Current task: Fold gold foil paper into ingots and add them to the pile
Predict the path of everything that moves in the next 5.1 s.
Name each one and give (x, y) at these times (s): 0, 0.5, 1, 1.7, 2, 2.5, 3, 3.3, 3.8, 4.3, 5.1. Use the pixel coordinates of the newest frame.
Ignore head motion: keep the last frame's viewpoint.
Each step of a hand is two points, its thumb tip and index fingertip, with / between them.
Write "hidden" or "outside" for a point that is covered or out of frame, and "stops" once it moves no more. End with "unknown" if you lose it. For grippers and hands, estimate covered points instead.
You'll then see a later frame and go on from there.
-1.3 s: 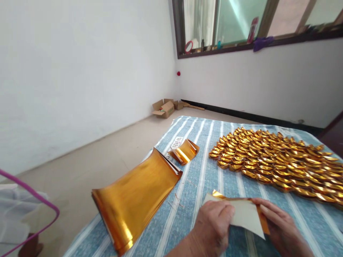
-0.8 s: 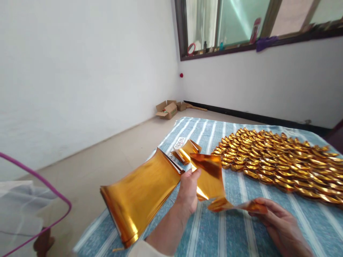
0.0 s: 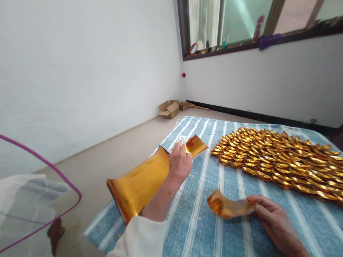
small gold foil sheet: (229, 207) (230, 209) (229, 210) (229, 210) (229, 210) (230, 211) (231, 212) (233, 215) (241, 215) (238, 221) (248, 209)
stack of large gold foil sheets: (142, 183) (142, 183) (145, 185) (144, 182) (139, 184) (149, 186) (153, 183) stops
left hand: (188, 155)/(190, 148) (171, 198)/(169, 188) (167, 190)/(166, 192) (162, 189)/(166, 188) (155, 184)/(159, 183) (169, 192)/(173, 192) (183, 197)/(182, 189) (207, 215)/(214, 199) (213, 212)/(221, 199) (213, 214)/(223, 214) (224, 201)/(233, 205)
right hand: (251, 204)/(248, 199) (252, 207)/(247, 201) (253, 207)/(247, 202) (253, 208)/(247, 203) (253, 208)/(247, 203) (253, 210)/(248, 203) (254, 211)/(248, 204) (256, 210)/(250, 203) (257, 211)/(252, 204) (253, 215)/(249, 211) (276, 226)/(267, 227)

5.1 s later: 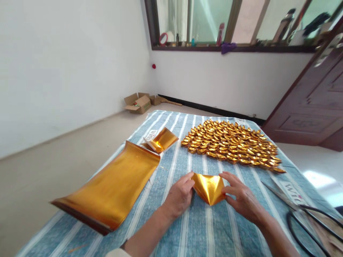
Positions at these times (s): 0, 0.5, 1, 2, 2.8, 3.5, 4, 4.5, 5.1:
small gold foil sheet: (208, 188) (209, 186) (207, 181) stops
left hand: (191, 186)/(197, 187) (193, 191)/(198, 188) (197, 186)/(197, 189) (216, 210)/(214, 196) (217, 212)/(214, 194) stops
right hand: (227, 194)/(221, 197) (226, 194)/(223, 198) (223, 192)/(223, 196) (221, 184)/(221, 181) (221, 182)/(224, 179) (222, 182)/(223, 185) (213, 187)/(223, 191) (217, 189)/(225, 188) (218, 185)/(219, 189)

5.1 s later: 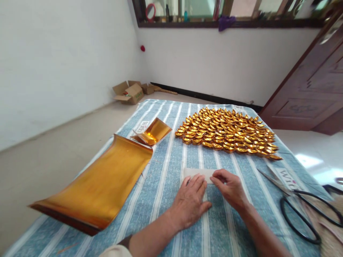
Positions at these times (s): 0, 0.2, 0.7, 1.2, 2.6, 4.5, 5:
small gold foil sheet: (200, 175) (198, 174) (197, 176) (198, 176) (213, 195) (202, 179) (200, 175)
left hand: (212, 204)/(209, 183) (212, 204)/(209, 182) (189, 197)/(191, 184) (183, 190)/(186, 186) (191, 185)/(193, 186) (188, 186)/(192, 188) (184, 177)/(188, 171)
right hand: (213, 176)/(214, 180) (208, 178)/(209, 182) (208, 180)/(210, 182) (205, 182)/(206, 185) (221, 190)/(223, 194) (213, 191)/(210, 194) (213, 181)/(212, 176)

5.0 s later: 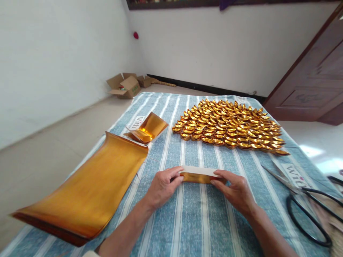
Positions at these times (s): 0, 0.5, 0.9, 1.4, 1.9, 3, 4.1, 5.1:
left hand: (182, 177)/(186, 170) (191, 185)/(195, 177) (209, 206)/(206, 186) (209, 207)/(206, 185) (205, 205)/(203, 185) (204, 205)/(203, 180) (199, 206)/(201, 182) (177, 189)/(182, 180)
right hand: (213, 180)/(213, 175) (212, 176)/(216, 165) (212, 175)/(215, 165) (211, 175)/(213, 167) (212, 175)/(212, 174) (208, 178)/(213, 175) (217, 182)/(216, 171) (222, 182)/(217, 171)

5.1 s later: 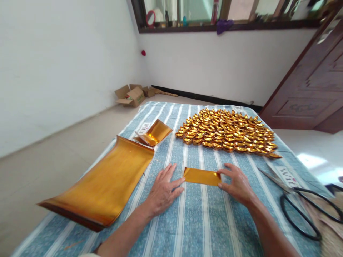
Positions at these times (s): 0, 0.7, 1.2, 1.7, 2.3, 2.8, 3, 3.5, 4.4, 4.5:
small gold foil sheet: (202, 176) (205, 177) (207, 174) (208, 173) (207, 173) (208, 172) (211, 172) stops
left hand: (180, 188)/(185, 180) (190, 182)/(195, 181) (190, 183)/(196, 183) (193, 181)/(196, 182) (194, 183)/(195, 181) (197, 180)/(196, 182) (199, 182)/(198, 186) (197, 178)/(199, 181) (203, 192)/(208, 186) (204, 196)/(209, 186)
right hand: (221, 183)/(217, 172) (223, 182)/(218, 173) (227, 177)/(225, 175) (228, 173)/(224, 171) (201, 181)/(202, 182) (201, 180)/(204, 183) (204, 180)/(205, 188) (204, 182)/(205, 188) (208, 178)/(207, 187) (208, 177)/(207, 187)

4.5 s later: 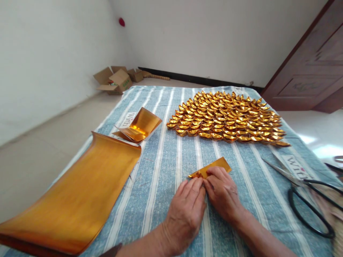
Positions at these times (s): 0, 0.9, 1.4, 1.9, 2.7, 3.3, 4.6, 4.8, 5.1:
left hand: (203, 201)/(208, 188) (205, 201)/(207, 184) (206, 200)/(207, 185) (206, 201)/(207, 184) (205, 201)/(207, 185) (204, 202)/(206, 184) (203, 203)/(203, 178) stops
right hand: (207, 177)/(206, 187) (206, 176)/(206, 186) (206, 176)/(206, 186) (205, 177)/(206, 185) (205, 177)/(205, 185) (205, 177)/(206, 185) (208, 176)/(209, 180) (208, 177)/(211, 182) (208, 177)/(212, 182)

